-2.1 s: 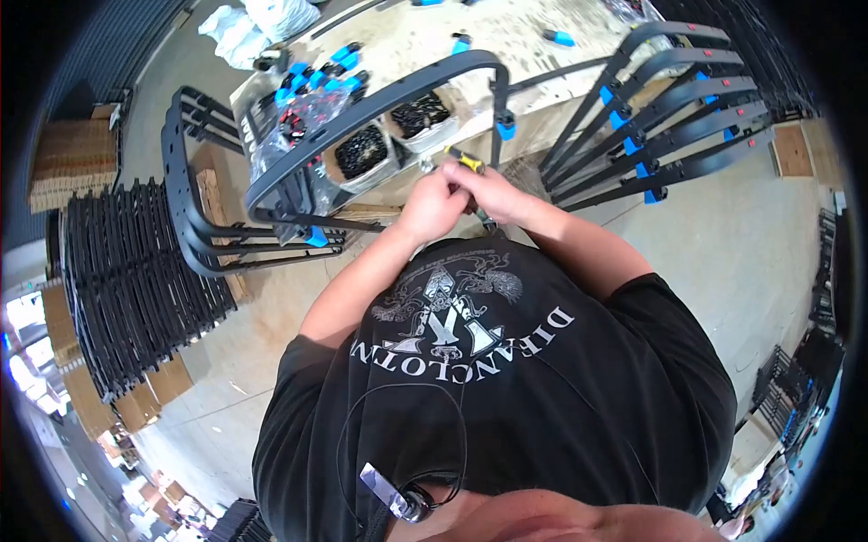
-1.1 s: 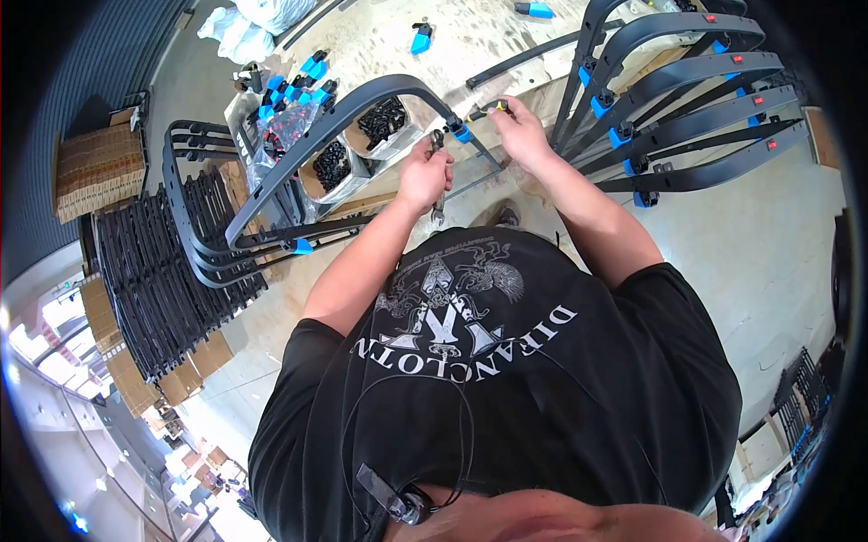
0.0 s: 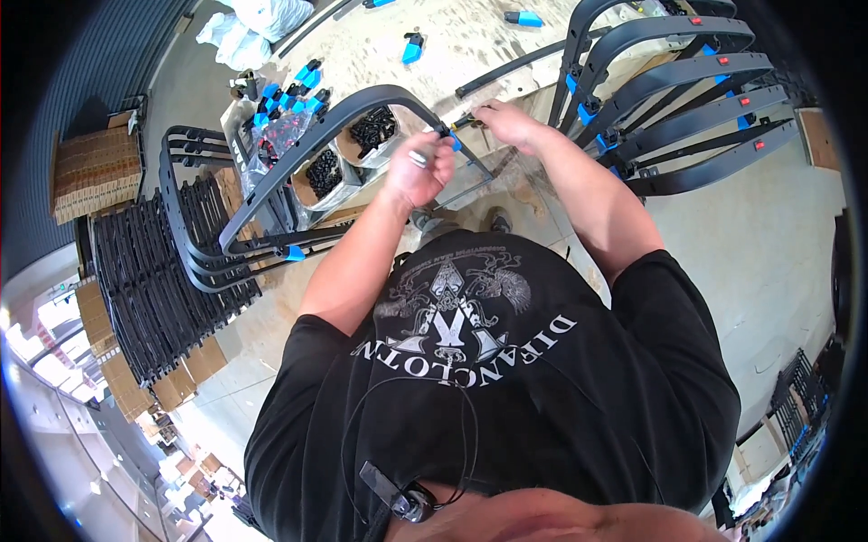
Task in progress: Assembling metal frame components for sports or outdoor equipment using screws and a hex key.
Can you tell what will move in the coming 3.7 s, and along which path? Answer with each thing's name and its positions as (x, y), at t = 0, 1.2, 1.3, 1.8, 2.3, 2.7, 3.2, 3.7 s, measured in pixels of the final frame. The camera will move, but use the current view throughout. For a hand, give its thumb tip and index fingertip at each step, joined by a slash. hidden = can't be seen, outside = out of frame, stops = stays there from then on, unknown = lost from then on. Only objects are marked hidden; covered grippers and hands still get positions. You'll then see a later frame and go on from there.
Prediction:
silver ratchet wrench: (425, 154) (467, 181) (467, 179) (441, 145) (468, 175) (465, 177) (466, 181) (443, 185)
left hand: (447, 152)/(457, 158) (464, 172)/(465, 174) (460, 171)/(456, 171) (463, 153)/(466, 158) (470, 168)/(462, 173) (465, 164)/(460, 173) (467, 165)/(453, 165) (444, 176)/(434, 176)
right hand: (474, 107)/(481, 119) (461, 114)/(484, 111) (459, 120)/(483, 119) (463, 117)/(487, 115) (464, 116)/(485, 111) (462, 121)/(479, 113) (475, 152)/(488, 146) (483, 142)/(485, 145)

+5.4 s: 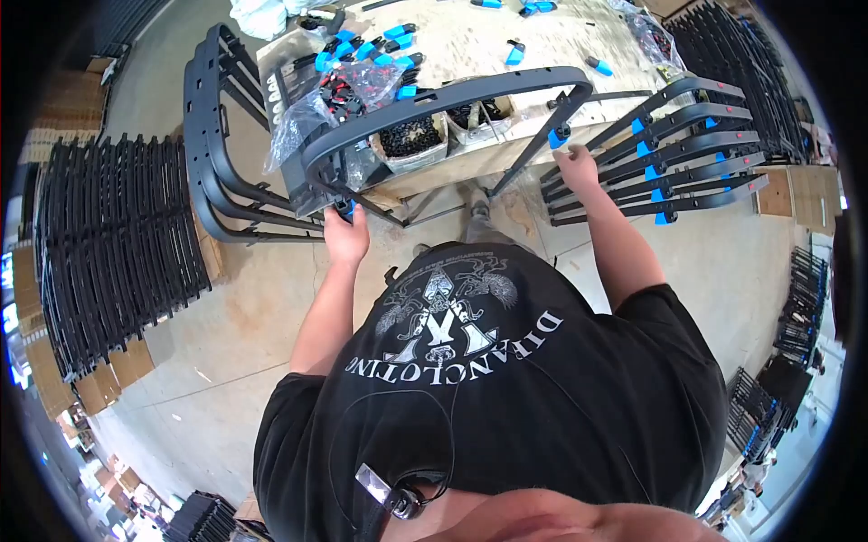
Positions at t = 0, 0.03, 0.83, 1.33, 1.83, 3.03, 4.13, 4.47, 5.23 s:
black U-shaped metal frame with blue latches: (441, 99) (443, 99) (452, 115) (450, 124) (438, 114) (437, 101) (443, 89) stops
silver ratchet wrench: (473, 117) (473, 117) hidden hidden hidden (495, 158) (423, 217) (439, 232) (442, 245)
yellow and black T-handle hex key: hidden hidden (469, 102) (469, 102) (469, 102) (469, 102) (321, 203) (338, 193) (339, 195)
left hand: (362, 207)/(344, 207) (362, 204)/(345, 206) (359, 218)/(349, 228) (355, 209)/(343, 214) (357, 212)/(353, 216) (354, 198)/(354, 209) (313, 212)/(316, 218) (317, 202)/(324, 214) (316, 203)/(322, 211)
right hand: (555, 157)/(568, 155) (552, 149)/(567, 146) (551, 153)/(563, 160) (542, 150)/(553, 153) (473, 114)/(481, 101) (482, 158)/(480, 160) (418, 233)/(416, 227) (423, 247)/(423, 245) (428, 258)/(431, 255)

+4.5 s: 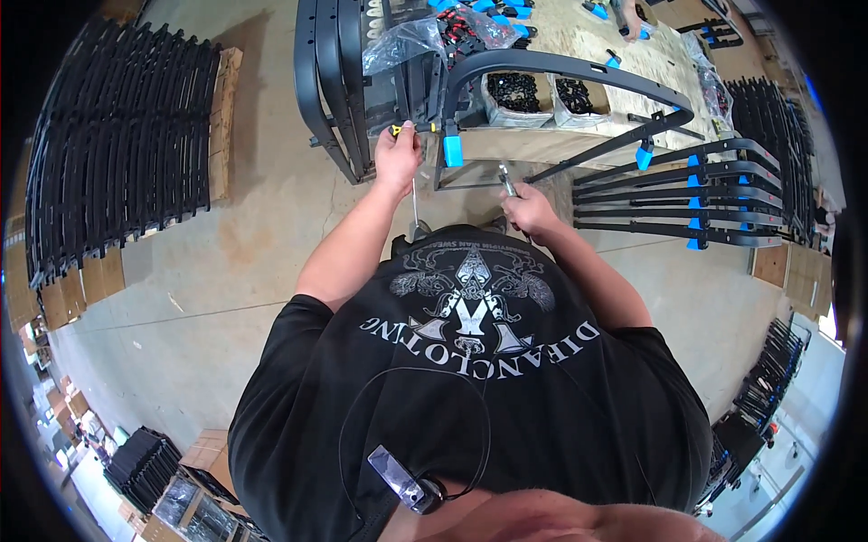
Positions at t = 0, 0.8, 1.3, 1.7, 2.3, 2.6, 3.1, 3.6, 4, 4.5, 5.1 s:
silver ratchet wrench: (513, 194) (509, 208) (501, 203) (466, 159) (453, 163) (456, 167) (510, 161) (559, 197) (644, 163) (609, 165) (638, 168)
yellow and black T-handle hex key: (403, 130) (404, 133) (409, 131) (401, 130) (399, 136) (398, 134) (377, 137) (491, 144) (617, 151) (630, 152) (607, 131)
left hand: (410, 123)/(415, 138) (408, 124)/(412, 134) (415, 128)/(420, 135) (410, 125)/(415, 134) (414, 127)/(414, 142) (417, 122)/(396, 125) (386, 132)/(385, 139) (529, 166)/(511, 164) (631, 162)/(623, 153) (622, 149)/(615, 147) (649, 157)/(644, 155)
right hand: (502, 202)/(500, 201) (500, 216)/(500, 214) (494, 210)/(493, 212) (463, 158)/(465, 149) (446, 164)/(460, 151) (438, 170)/(456, 150) (499, 157)/(498, 157) (559, 174)/(545, 166) (656, 160)/(637, 151) (657, 158)/(651, 155) (647, 134)/(633, 139)

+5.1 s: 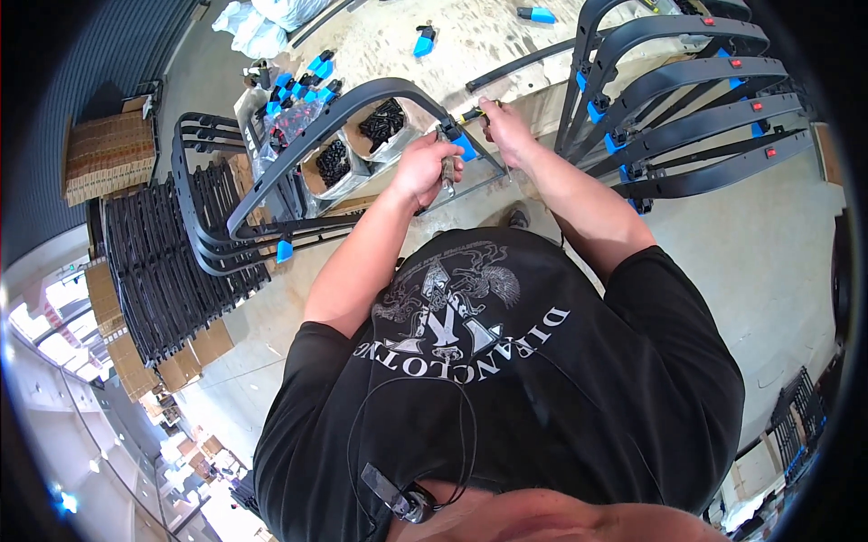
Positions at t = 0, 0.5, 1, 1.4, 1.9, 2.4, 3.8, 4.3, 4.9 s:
black U-shaped metal frame with blue latches: (312, 134) (312, 134) (312, 134) (312, 134) (312, 134) (312, 134) (318, 155) (331, 154) (341, 144)
silver ratchet wrench: (446, 169) (451, 166) (450, 167) (464, 173) (459, 164) (373, 136) hidden hidden hidden
yellow and black T-handle hex key: (479, 111) (478, 112) (480, 110) (485, 110) (485, 110) (486, 150) (379, 109) stops
left hand: (456, 147)/(456, 144) (461, 146)/(462, 145) (464, 158)/(465, 164) (471, 161)/(457, 166) (469, 159)/(455, 164) (388, 147)/(376, 147) (308, 233)/(305, 241) (313, 237)/(295, 231) (316, 238)/(312, 241)
right hand: (481, 101)/(477, 114) (479, 99)/(481, 115) (476, 103)/(480, 129) (481, 106)/(485, 126) (482, 102)/(484, 134) (479, 164)/(480, 156) (479, 144)/(488, 146) (466, 131)/(491, 117) (471, 154)/(481, 116)

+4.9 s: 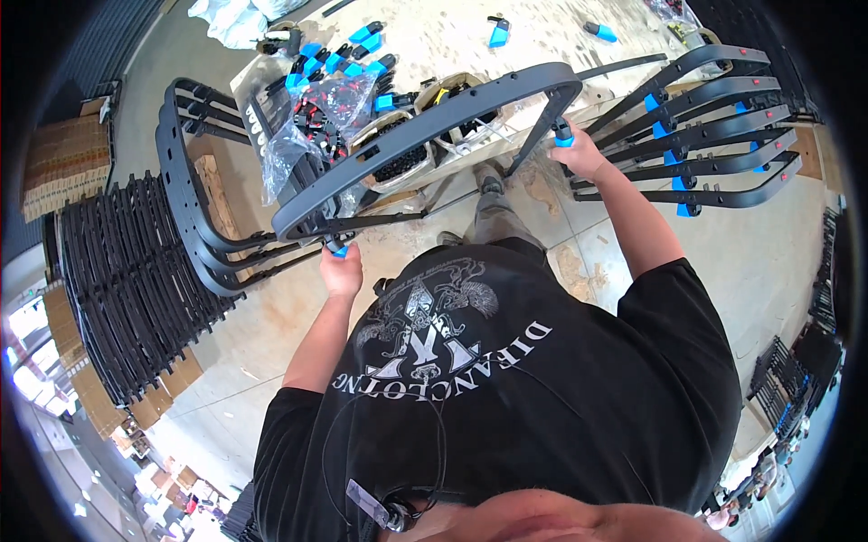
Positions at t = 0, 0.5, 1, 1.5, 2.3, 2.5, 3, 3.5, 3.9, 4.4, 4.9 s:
black U-shaped metal frame with blue latches: (427, 125) (434, 127) (422, 117) (411, 125) (353, 164) (353, 164) (348, 168) (361, 167) (365, 157) (385, 144) (387, 138)
left hand: (353, 243)/(344, 247) (345, 248)/(328, 245) (343, 251)/(325, 250) (361, 242)/(336, 234) (366, 240)/(334, 221) (366, 239)/(335, 221) (369, 246)/(340, 221) (368, 225)/(342, 217) (368, 220)/(346, 211) (365, 220)/(349, 209) (359, 232)/(345, 231)
right hand: (550, 154)/(553, 117) (543, 137)/(545, 113) (542, 136)/(536, 117) (575, 103)/(595, 78) (307, 184)/(330, 180) (309, 184)/(328, 184) (304, 187)/(328, 198) (318, 190)/(340, 198) (324, 186)/(336, 184) (329, 162)/(351, 154) (309, 134)/(333, 128)

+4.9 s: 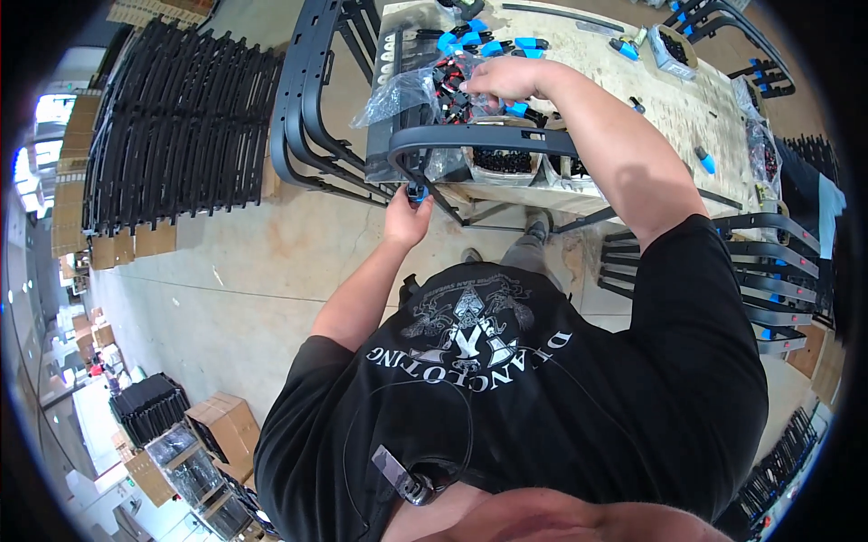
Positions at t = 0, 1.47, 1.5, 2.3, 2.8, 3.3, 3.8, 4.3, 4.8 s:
black U-shaped metal frame with blue latches: (513, 137) (524, 128) (524, 128) (524, 128) (524, 128) (524, 128) (534, 133) (544, 138) (549, 138)
small red and black clip: hidden hidden hidden (453, 56) (455, 61) (457, 59) (520, 121) (529, 134) (530, 133)
clear plastic bag of red and black clips: (441, 92) (449, 96) (452, 97) (457, 104) (457, 109) (456, 102) (446, 85) (448, 88) (447, 92)
left hand: (432, 200)/(417, 193) (442, 86)/(445, 79) (437, 84)/(441, 78) (451, 83)/(449, 79) (455, 86)/(452, 78) (449, 69)/(449, 66) (510, 132)/(514, 117) (516, 146)/(524, 128) (528, 153)/(530, 119)
right hand: (461, 89)/(478, 99) (460, 45)/(472, 45) (456, 43)/(468, 43) (462, 62)/(474, 60) (465, 72)/(476, 69) (465, 64)/(480, 62) (468, 29)/(486, 49) (464, 46)/(481, 52) (461, 57)/(477, 60)

